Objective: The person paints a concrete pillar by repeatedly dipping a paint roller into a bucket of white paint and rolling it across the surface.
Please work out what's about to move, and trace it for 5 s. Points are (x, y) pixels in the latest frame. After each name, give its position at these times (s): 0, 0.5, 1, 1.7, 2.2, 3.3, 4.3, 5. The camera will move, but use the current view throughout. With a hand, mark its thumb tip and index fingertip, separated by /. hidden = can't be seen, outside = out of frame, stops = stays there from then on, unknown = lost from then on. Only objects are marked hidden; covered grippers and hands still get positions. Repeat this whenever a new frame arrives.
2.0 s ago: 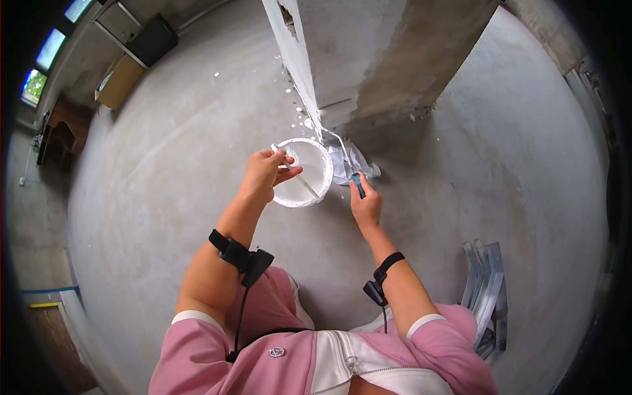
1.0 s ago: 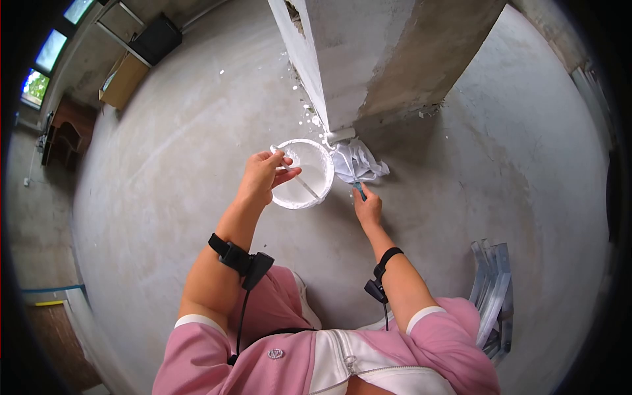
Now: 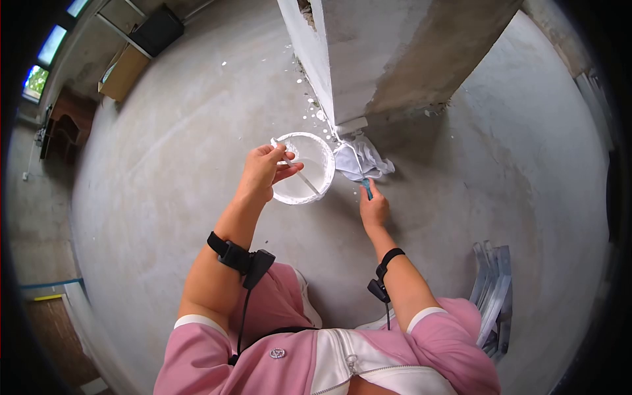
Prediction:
paint roller with blue handle: (357, 157) (356, 160) (357, 159) (354, 161) (361, 156) (369, 148) (369, 136) (367, 142)
right hand: (363, 187)/(371, 179) (360, 187)/(368, 180) (360, 185)/(367, 180) (356, 185)/(363, 178) (367, 181)/(375, 175) (376, 174)/(384, 168) (382, 171)/(390, 160) (378, 166)/(385, 157)

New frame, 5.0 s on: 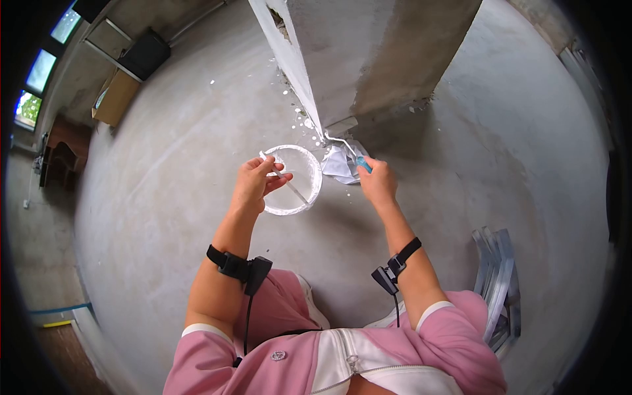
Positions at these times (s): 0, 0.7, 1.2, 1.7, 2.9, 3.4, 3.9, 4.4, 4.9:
white paint bucket: (292, 180) (295, 176) (299, 179) (296, 178) (296, 179) (307, 173) (302, 179) (304, 171) (301, 181)
paint roller with blue handle: (348, 146) (344, 154) (363, 118) (364, 111) (350, 129) (349, 111) (350, 104) (346, 113) (323, 41)
right hand: (361, 168)/(367, 159) (353, 172)/(359, 165) (391, 148)/(395, 138) (394, 142)/(397, 132) (366, 154)/(372, 144) (371, 149)/(377, 133) (372, 150)/(378, 134) (364, 153)/(369, 137) (361, 136)/(375, 96)

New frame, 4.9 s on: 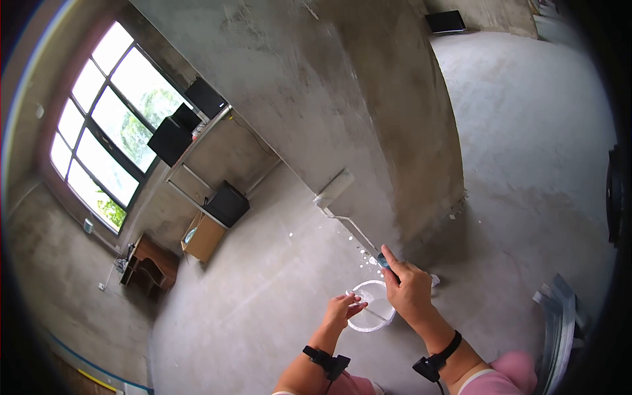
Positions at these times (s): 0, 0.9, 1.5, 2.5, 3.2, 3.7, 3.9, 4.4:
white paint bucket: (370, 306) (375, 302) (373, 302) (370, 301) (359, 298) (349, 301) (347, 300) (345, 306)
paint roller with blue handle: (354, 227) (377, 246) (370, 237) (392, 243) (375, 233) (351, 174) (350, 177) (368, 240)
left hand: (352, 293)/(355, 297) (356, 289)/(359, 293) (355, 289)/(358, 293) (353, 288)/(357, 292) (344, 287)/(348, 290) (337, 289)/(339, 291) stops
right hand: (386, 271)/(387, 249) (400, 278)/(402, 261) (391, 270)/(393, 253) (411, 274)/(412, 258) (395, 273)/(396, 256) (377, 228)/(378, 206) (376, 234)/(376, 212) (387, 281)/(389, 263)

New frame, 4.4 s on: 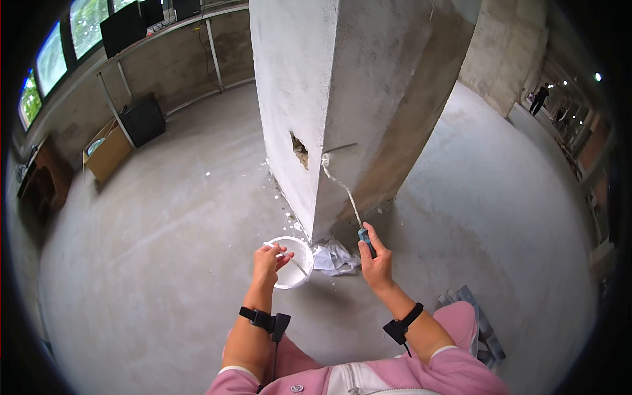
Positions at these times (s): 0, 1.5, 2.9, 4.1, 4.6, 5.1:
white paint bucket: (289, 263) (290, 265) (290, 263) (288, 265) (291, 265) (307, 265)
paint roller with blue handle: (351, 197) (433, 137) (426, 66) outside (421, 26) (360, 192)
left hand: (278, 244)/(280, 246) (276, 247)/(279, 250) (282, 248)/(282, 247) (280, 249)/(280, 248) (280, 249)/(281, 249) (295, 248)/(295, 251)
right hand: (362, 242)/(366, 225) (435, 203)/(429, 200) (442, 114)/(426, 139) (483, 33)/(480, 73) (437, 75)/(428, 105) (369, 226)/(369, 227)

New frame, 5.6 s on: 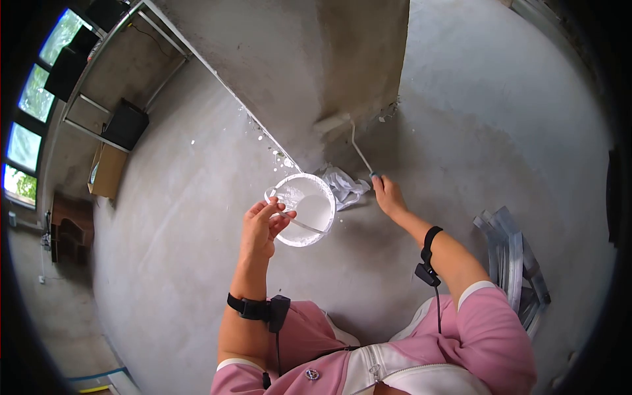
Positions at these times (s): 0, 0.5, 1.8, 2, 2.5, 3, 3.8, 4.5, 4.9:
white paint bucket: (303, 209) (308, 214) (313, 213) (316, 211) (313, 202) (325, 197) (321, 196) (312, 191) (308, 188)
paint roller with blue handle: (355, 147) (347, 154) (341, 167) (345, 166) (362, 140) (342, 200) (338, 188) (337, 191) (339, 165)
left hand: (275, 198)/(279, 203) (283, 199)/(288, 199) (287, 197)/(292, 199) (289, 197)/(293, 198) (288, 186)/(293, 185) (307, 184)/(312, 183) (295, 178)/(301, 178) (281, 174)/(288, 175) (280, 172)/(286, 171)
right hand: (373, 178)/(379, 188) (364, 180)/(368, 188) (359, 191)/(366, 197) (362, 189)/(372, 197) (392, 171)/(406, 179) (363, 208)/(367, 203) (375, 194)/(374, 200) (381, 199)/(375, 208) (386, 187)/(376, 190)

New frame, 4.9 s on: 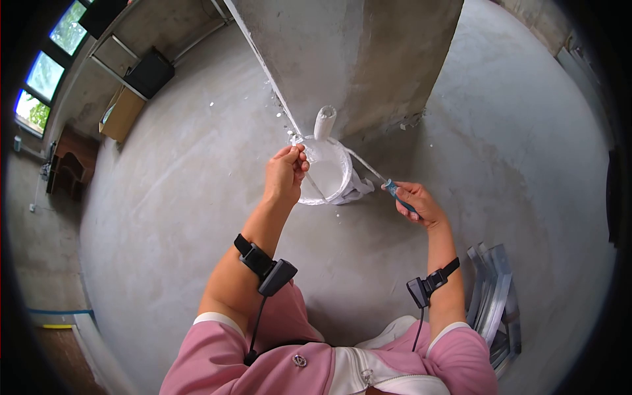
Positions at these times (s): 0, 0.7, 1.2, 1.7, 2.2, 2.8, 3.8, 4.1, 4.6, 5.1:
white paint bucket: (320, 171) (313, 176) (308, 176) (309, 179) (312, 178) (308, 180) stops
paint roller with blue handle: (355, 156) (375, 143) (388, 119) (378, 142) (387, 113) (372, 154) (370, 159) (372, 158) (373, 159) (379, 157)
left hand: (296, 148)/(302, 149) (285, 155)/(291, 157) (279, 159)/(285, 161) stops
right hand: (397, 190)/(386, 191) (386, 178)/(389, 168) (393, 156)/(397, 147) (389, 173)/(392, 164) (394, 152)/(399, 142) (385, 183)/(389, 176) (383, 185)/(387, 177) (383, 185)/(388, 177) (385, 185)/(390, 177) (390, 181)/(394, 175)

